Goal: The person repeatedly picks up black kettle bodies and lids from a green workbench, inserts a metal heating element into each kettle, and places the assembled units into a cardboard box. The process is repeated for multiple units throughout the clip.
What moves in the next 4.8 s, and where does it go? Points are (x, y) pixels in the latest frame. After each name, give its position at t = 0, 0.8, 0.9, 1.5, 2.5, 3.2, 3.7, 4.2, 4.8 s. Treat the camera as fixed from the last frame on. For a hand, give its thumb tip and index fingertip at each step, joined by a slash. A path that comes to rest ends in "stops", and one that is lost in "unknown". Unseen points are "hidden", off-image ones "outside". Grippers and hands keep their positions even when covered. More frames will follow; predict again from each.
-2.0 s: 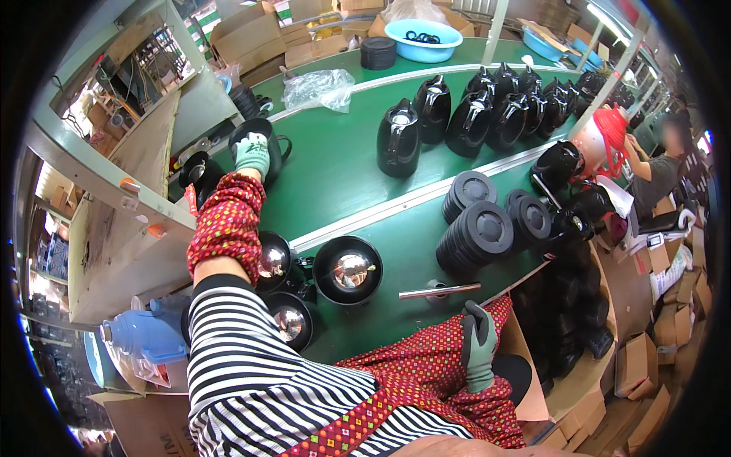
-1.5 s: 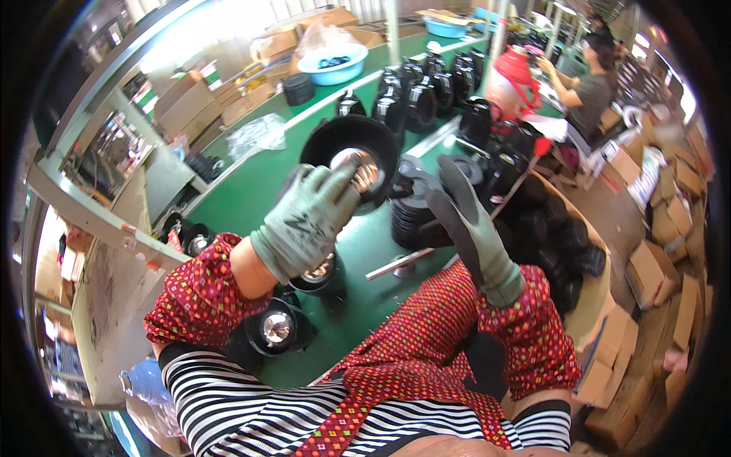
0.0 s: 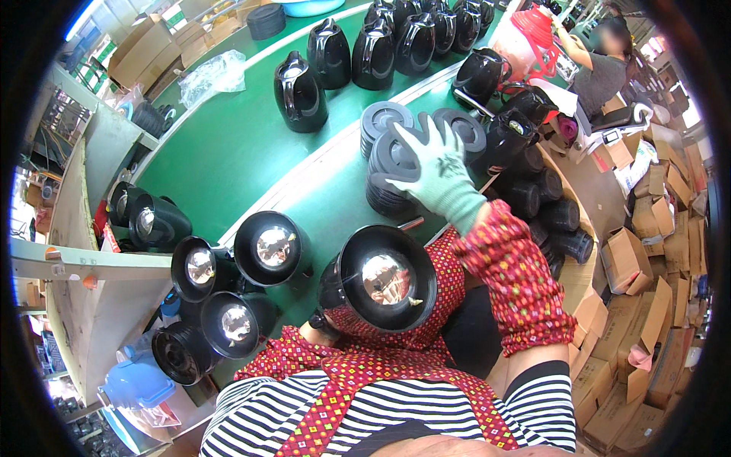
black kettle body: (375, 286) (437, 316) (440, 320) (481, 334) (478, 349) (489, 339) (461, 348) (461, 318) (477, 331)
round black base cap: (400, 154) (507, 334) (511, 339) (530, 343) (530, 369) (530, 353) (518, 377) (495, 330) hidden
left hand: (376, 294)/(396, 276) (399, 312)/(415, 288) (401, 313)/(417, 289) (440, 303)/(438, 243) (433, 308)/(440, 263) (448, 300)/(457, 250) (441, 337)/(458, 322) (438, 281)/(451, 257) (428, 360)/(481, 321)
right hand: (389, 182)/(398, 130) (475, 370)/(510, 291) (476, 378)/(514, 300) (547, 338)/(518, 297) (522, 358)/(542, 315) (542, 333)/(529, 301) (472, 420)/(506, 382) (496, 330)/(511, 300) (465, 358)/(482, 327)

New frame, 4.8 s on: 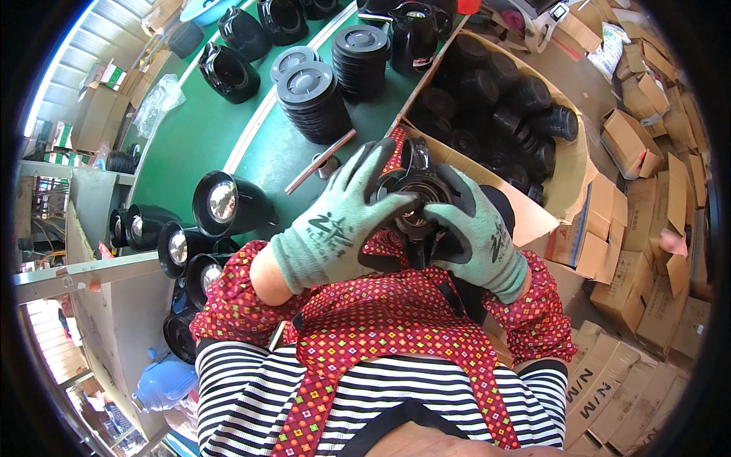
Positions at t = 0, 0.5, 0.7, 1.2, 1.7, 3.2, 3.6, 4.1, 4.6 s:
black kettle body: (416, 208) (400, 198) (412, 199) (430, 250) (439, 222) (450, 239) (438, 234) (438, 234) (434, 204)
round black base cap: hidden hidden hidden (441, 205) (451, 173) (466, 203) (451, 190) (451, 190) (477, 182)
metal T-handle wrench: (322, 162) (322, 162) (322, 162) (322, 157) (412, 134) (461, 163) (458, 175) (453, 150) (324, 162)
left hand: (381, 261)/(414, 194) (383, 241)/(402, 202) (404, 250)/(405, 203) (314, 188)/(300, 148) (375, 169)/(384, 131) (454, 182)/(469, 140) (438, 169)/(448, 156) (417, 141)/(419, 135) (333, 180)/(315, 163)
right hand: (432, 252)/(422, 204) (441, 236)/(460, 165) (486, 196)/(450, 179) (424, 200)/(448, 189) (457, 190)/(446, 162) (445, 190)/(444, 168) (470, 207)/(468, 171) (468, 196)/(477, 143) (480, 181)/(479, 166)

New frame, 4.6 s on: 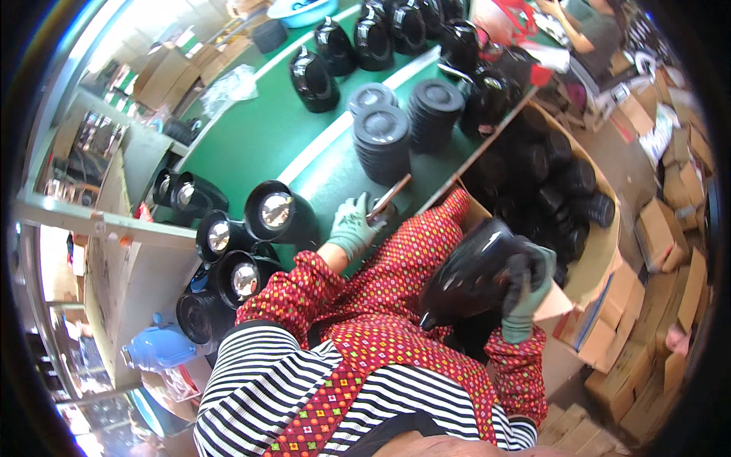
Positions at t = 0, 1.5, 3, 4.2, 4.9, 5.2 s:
black kettle body: (474, 274) (291, 86) stops
black kettle body: (198, 197) (198, 197) (488, 264) (392, 215) (439, 271) (466, 273)
round black base cap: (439, 96) (439, 96) (439, 96) (455, 90) (503, 291) (525, 291)
left hand: (387, 221)/(375, 199) (234, 141)/(218, 144) (442, 235)/(463, 164) (397, 232)/(412, 215) (419, 277)/(429, 237) (423, 262)/(429, 218)
right hand: (519, 265)/(522, 250) (420, 229)/(418, 212) (531, 271)/(514, 228) (438, 106)/(455, 70) (478, 331)/(513, 247) (521, 312)/(537, 242)

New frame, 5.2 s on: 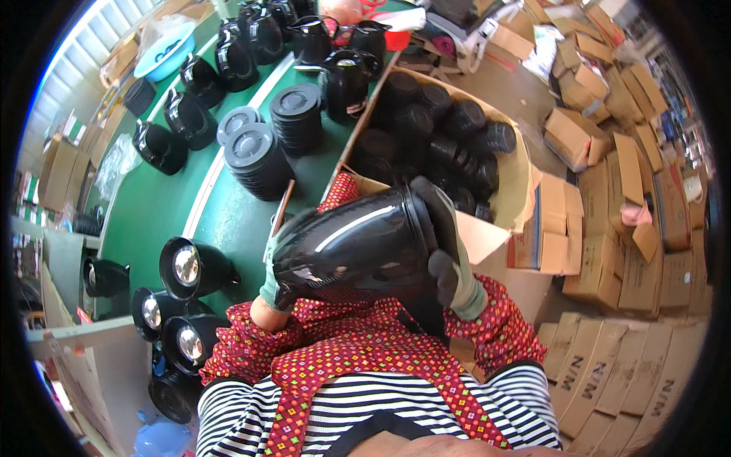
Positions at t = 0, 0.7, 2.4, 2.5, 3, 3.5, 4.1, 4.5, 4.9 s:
black kettle body: (352, 249) (356, 245) (344, 261) (344, 265) (343, 235) (341, 244) (343, 242) (329, 248) (333, 243)
round black base cap: (429, 238) (430, 236) (413, 255) (416, 260) (417, 234) hidden hidden hidden hidden
left hand: (329, 257)/(316, 214) (332, 245)/(312, 196) (350, 268)/(358, 232) (353, 263)/(362, 236) (304, 221)/(303, 193) (312, 272)/(319, 193) (334, 264)/(319, 192) (329, 242)/(323, 221) (304, 239)/(307, 229)
right hand: (432, 259)/(420, 187) (416, 252)/(419, 186) (396, 327)/(383, 234) (400, 332)/(384, 251) (418, 219)/(401, 193) (368, 281)/(352, 223) (379, 284)/(351, 223) (359, 283)/(341, 213) (405, 226)/(381, 214)

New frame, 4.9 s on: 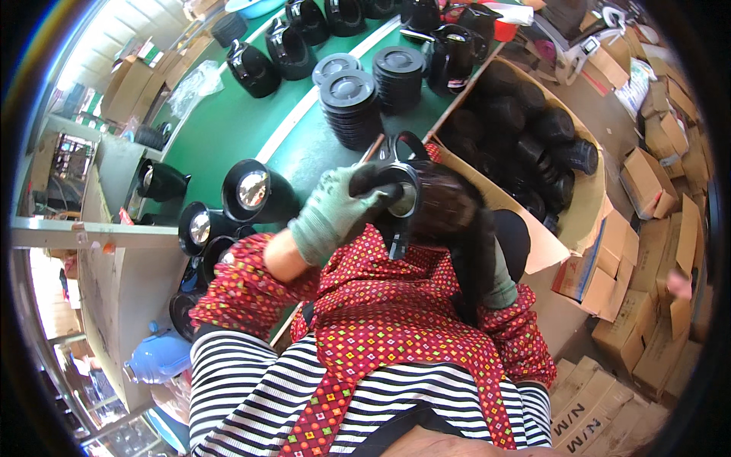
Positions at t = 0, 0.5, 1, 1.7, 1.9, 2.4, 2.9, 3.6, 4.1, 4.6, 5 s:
black kettle body: (420, 206) (452, 262) (478, 227) (462, 199) (470, 213) (490, 250) (468, 242) (468, 242) (469, 216) (307, 116) (242, 101)
round black base cap: hidden (465, 218) (471, 203) (461, 202) (467, 214) (484, 244) (462, 234) (462, 234) (519, 206) hidden hidden
metal T-handle wrench: (372, 150) (358, 169) (431, 161) (469, 195) (468, 198) (466, 205) (463, 212) (458, 171) (368, 167) (358, 172) (358, 172)
left hand: (389, 195)/(392, 186) (354, 195)/(343, 157) (410, 184)/(410, 147) (515, 265)/(549, 216) (497, 242)/(526, 209) (478, 214)/(487, 155) (443, 194)/(454, 185) (421, 176)/(427, 158) (369, 193)/(352, 160) (249, 165)/(258, 145) (235, 106)/(236, 107)
right hand: (488, 213)/(465, 194) (449, 212)/(470, 207) (481, 207)/(473, 179) (457, 199)/(451, 177) (455, 199)/(449, 182) (452, 204)/(449, 188) (485, 236)/(486, 184) (493, 213)/(503, 158) (508, 202)/(516, 187) (430, 125)/(399, 124) (415, 164)/(408, 160)

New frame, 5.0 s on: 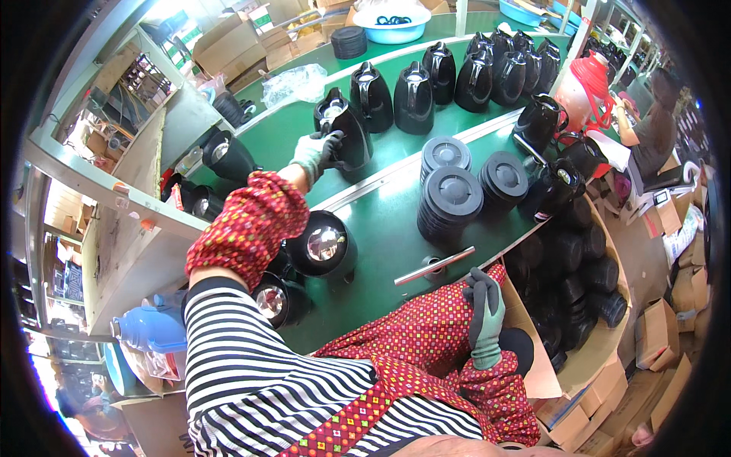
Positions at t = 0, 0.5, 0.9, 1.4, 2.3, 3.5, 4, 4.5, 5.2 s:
black kettle body: (228, 157) (228, 157) (232, 158) (277, 112) (479, 373) (447, 315) (478, 351) (508, 365) (497, 374)
round black base cap: (455, 191) (455, 191) (455, 191) (455, 191) (455, 191) (507, 330) (531, 388) (548, 382) (525, 383)
left hand: (335, 134)/(334, 134) (270, 138)/(234, 132) (234, 159)/(224, 151) (285, 149)/(278, 120) (436, 358)/(473, 328) (425, 334)/(446, 309) (437, 331)/(458, 314) (452, 311)/(459, 288) (465, 337)/(476, 305)
right hand: (479, 282)/(473, 272) (480, 285)/(474, 275) (472, 285)/(470, 275) (460, 254)/(477, 210) (528, 382)/(513, 335) (484, 357)/(520, 291) (488, 415)/(542, 356) (550, 369)/(563, 332) (545, 359)/(525, 331)

